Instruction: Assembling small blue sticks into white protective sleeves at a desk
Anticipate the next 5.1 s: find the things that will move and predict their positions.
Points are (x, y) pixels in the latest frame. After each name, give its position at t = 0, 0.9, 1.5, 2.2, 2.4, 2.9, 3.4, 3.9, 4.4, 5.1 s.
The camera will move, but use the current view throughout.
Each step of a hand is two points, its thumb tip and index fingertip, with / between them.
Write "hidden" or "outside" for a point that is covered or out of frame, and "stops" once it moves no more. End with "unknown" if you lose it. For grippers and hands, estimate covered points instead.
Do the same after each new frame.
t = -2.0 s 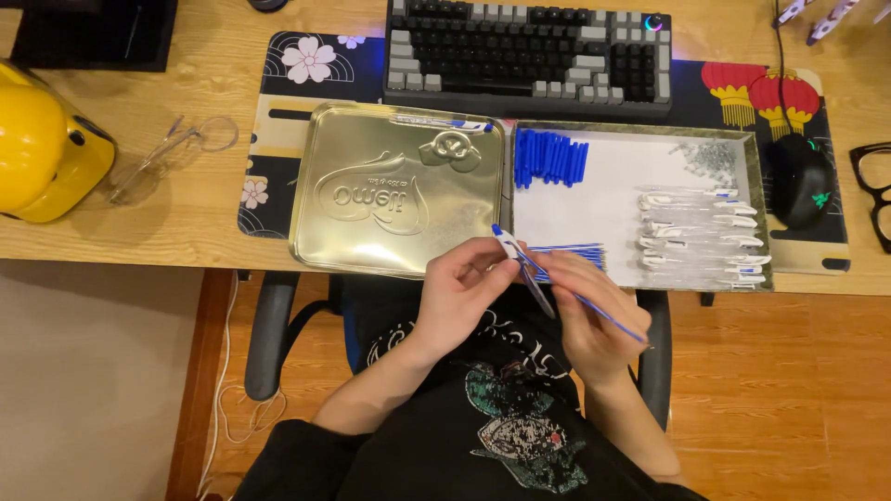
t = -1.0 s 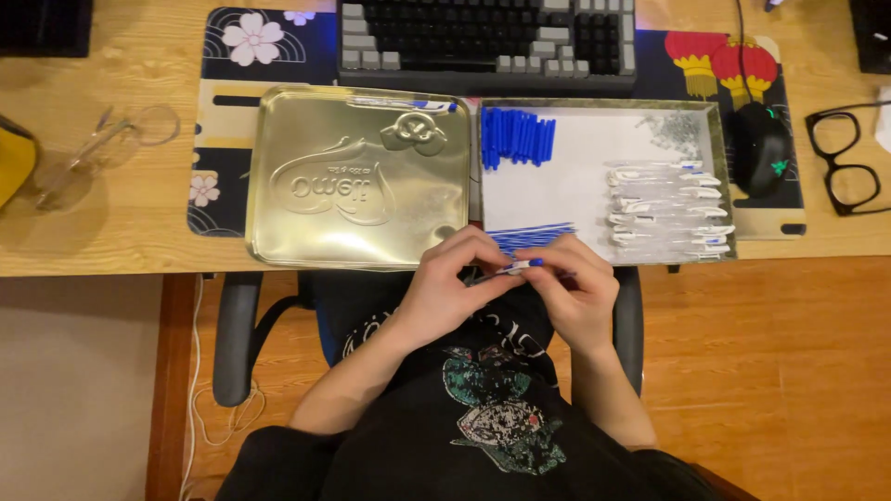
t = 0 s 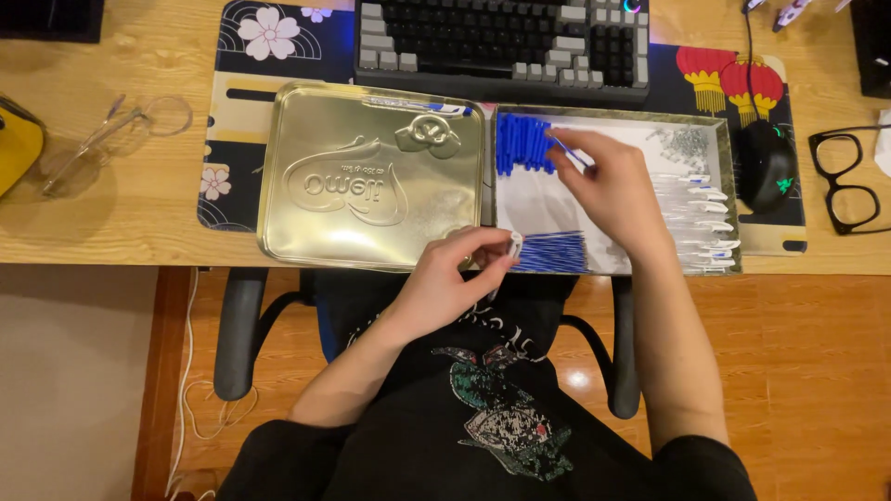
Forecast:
thin blue ink refill: (568, 152) (679, 189) (645, 208) (732, 121) (767, 125) (790, 204) (756, 228) (731, 235) (718, 207) (610, 268)
clear pen barrel with white clip: (512, 250) (626, 171) (643, 160) (730, 98) (764, 98) (750, 192) (713, 227) (677, 257) hidden hidden
clear pen barrel with white clip: (416, 106) (416, 106) (416, 106) (416, 106) (416, 106) (416, 106) (416, 106) (416, 106) (421, 126) (495, 214)
thin blue ink refill: hidden (523, 232) (549, 215) (562, 232) hidden hidden hidden hidden hidden hidden
blue pen plunger: (466, 111) (466, 111) (466, 111) (466, 111) (466, 111) (466, 111) (466, 111) (466, 111) (458, 141) (496, 191)
left hand: (513, 264)/(517, 237) (512, 250)/(523, 233) (536, 230)/(529, 228) (550, 238)/(538, 239) (567, 250)/(552, 231) (562, 259)/(556, 232) (555, 256)/(560, 217) (398, 155)/(388, 118) (429, 140)/(418, 120) (506, 229)/(508, 200)
right hand: (550, 163)/(539, 138) (611, 181)/(613, 172) (588, 194)/(580, 191) (715, 137)/(721, 157) (747, 132)/(772, 168) (750, 214)/(749, 212) (722, 245)/(727, 229) (699, 258)/(727, 262) (699, 219)/(699, 251) (569, 248)/(553, 233)

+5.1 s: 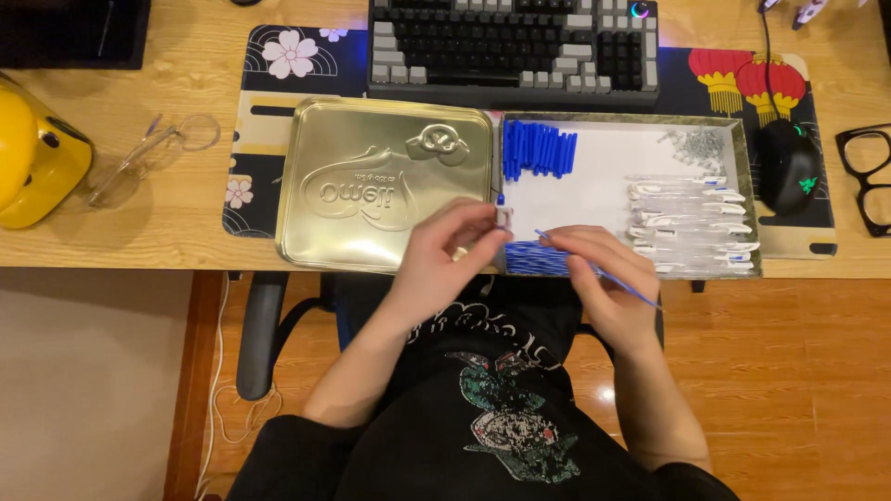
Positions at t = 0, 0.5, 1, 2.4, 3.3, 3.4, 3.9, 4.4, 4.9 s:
thin blue ink refill: (606, 274) (569, 287) (615, 263) (539, 145) (648, 279) (692, 273) (828, 225) (709, 225) (730, 127)
clear pen barrel with white clip: (498, 223) (515, 245) (528, 258) (540, 297) (562, 258) (591, 260) (756, 190) (699, 182) (727, 111)
thin blue ink refill: hidden hidden hidden hidden hidden hidden (572, 249) (571, 236) (557, 240)
blue pen plunger: (500, 200) (497, 218) (532, 254) (555, 148) hidden hidden hidden hidden hidden
left hand: (506, 236)/(507, 209) (515, 253)/(510, 227) (533, 278)/(530, 255) (531, 291)/(548, 286) (515, 260)/(526, 250) (523, 274)/(535, 263) (530, 281)/(544, 274) (525, 268)/(531, 250) (523, 245)/(530, 232)
right hand: (565, 254)/(549, 240) (540, 262)/(527, 246) (591, 254)/(551, 250) (534, 146)/(533, 138) (605, 278)/(607, 259) (606, 264)/(613, 248) (736, 187)/(725, 187) (642, 195)/(635, 195) (713, 140)/(721, 157)

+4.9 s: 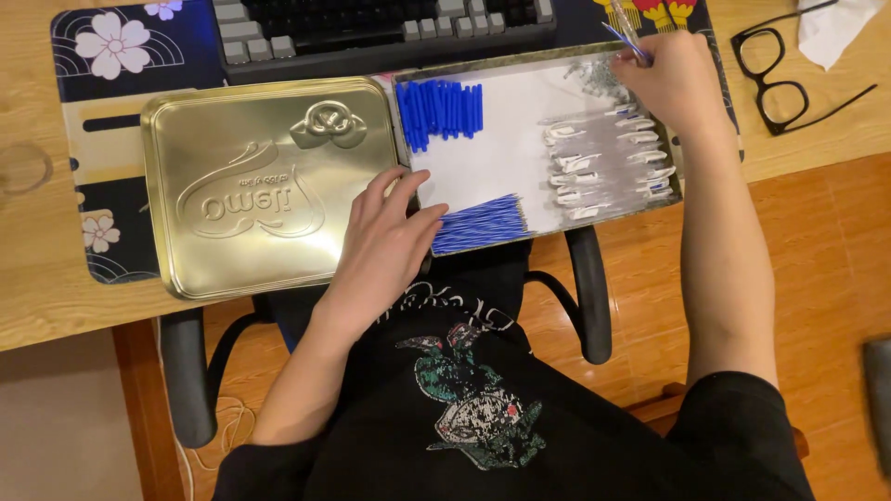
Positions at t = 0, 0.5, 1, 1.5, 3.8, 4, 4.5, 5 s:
thin blue ink refill: (629, 46) (658, 90) (652, 117) (469, 187) hidden hidden hidden hidden
clear pen barrel with white clip: (625, 28) (623, 86) (614, 138) hidden hidden hidden hidden hidden
left hand: (439, 224)/(443, 207) (490, 239)/(476, 201) (486, 240)/(480, 197) (420, 230)/(417, 184) unknown
right hand: (615, 64)/(626, 81) (636, 104)/(637, 98) (628, 140)/(634, 143) (485, 186)/(479, 177) unknown

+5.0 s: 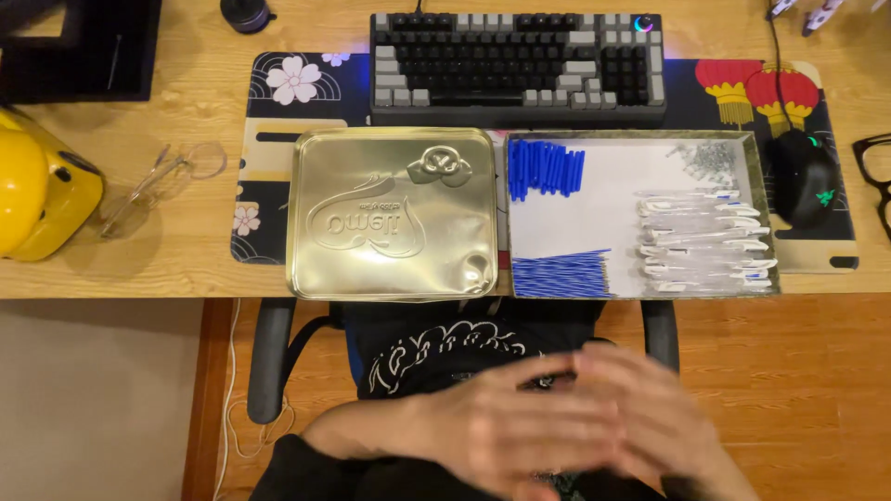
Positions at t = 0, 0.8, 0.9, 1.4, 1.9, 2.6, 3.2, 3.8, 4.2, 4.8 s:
clear pen barrel with white clip: hidden hidden hidden hidden (707, 218) (513, 227) (500, 232) (508, 267) (534, 283) (530, 277)
right hand: (611, 404)/(603, 385) (698, 275)/(714, 266) (700, 267)/(720, 246) (715, 253)/(723, 222) (721, 235)/(724, 225) (680, 164)/(688, 150) (677, 160)/(689, 159) (669, 184)/(657, 178) (565, 284)/(556, 275) (564, 270)/(554, 249)

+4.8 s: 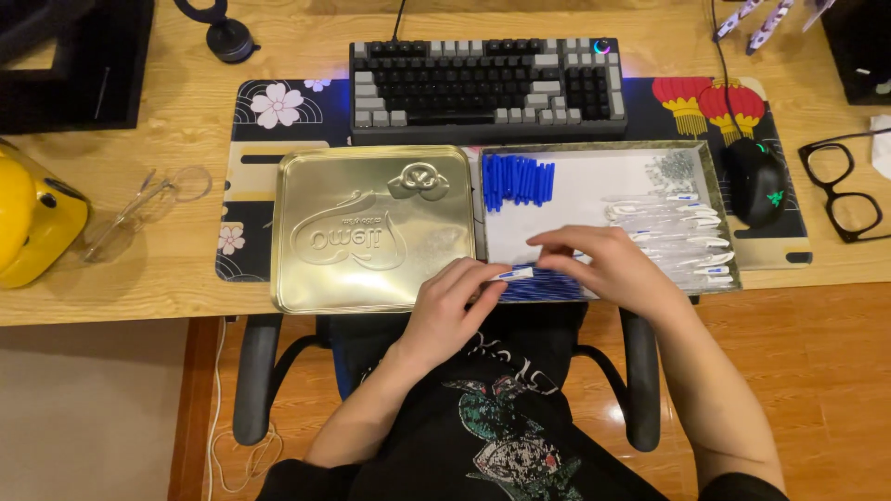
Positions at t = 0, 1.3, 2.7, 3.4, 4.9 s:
clear pen barrel with white clip: (510, 276) (472, 268) (481, 270) (470, 263) (472, 278)
thin blue ink refill: hidden (525, 264) (552, 227) (518, 238) hidden
left hand: (504, 286)/(511, 270) (484, 274)/(480, 266) (488, 274)/(493, 260) (475, 269)/(480, 250) (486, 278)/(496, 263)
right hand: (541, 268)/(531, 250) (536, 275)/(530, 270) (501, 252)/(503, 243) (488, 259)/(488, 226) (506, 272)/(496, 263)

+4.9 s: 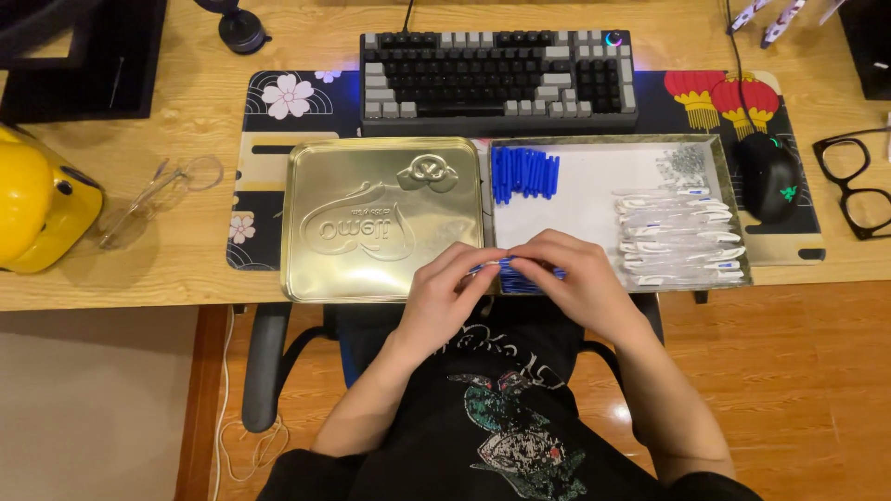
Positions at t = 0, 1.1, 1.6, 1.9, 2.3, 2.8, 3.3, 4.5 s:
clear pen barrel with white clip: (482, 267) (476, 272) (487, 271) (491, 265) (325, 179) (311, 166) (294, 172) (299, 194)
blue pen plunger: (510, 262) (513, 261) (506, 264) (507, 259) (333, 161) (315, 145) (296, 150) (303, 150)
left hand: (496, 268)/(506, 253) (501, 269)/(503, 260) (503, 277)/(501, 261) (496, 271)/(497, 248) (333, 180)/(336, 170) (316, 180)/(317, 177) (299, 180)/(304, 174) (474, 261)/(471, 260)
right hand: (516, 263)/(506, 253) (522, 262)/(526, 251) (511, 276)/(506, 264) (537, 273)/(521, 247) (616, 275)/(597, 259) (629, 243)/(618, 229) (689, 232)/(687, 207) (672, 153)/(670, 157)

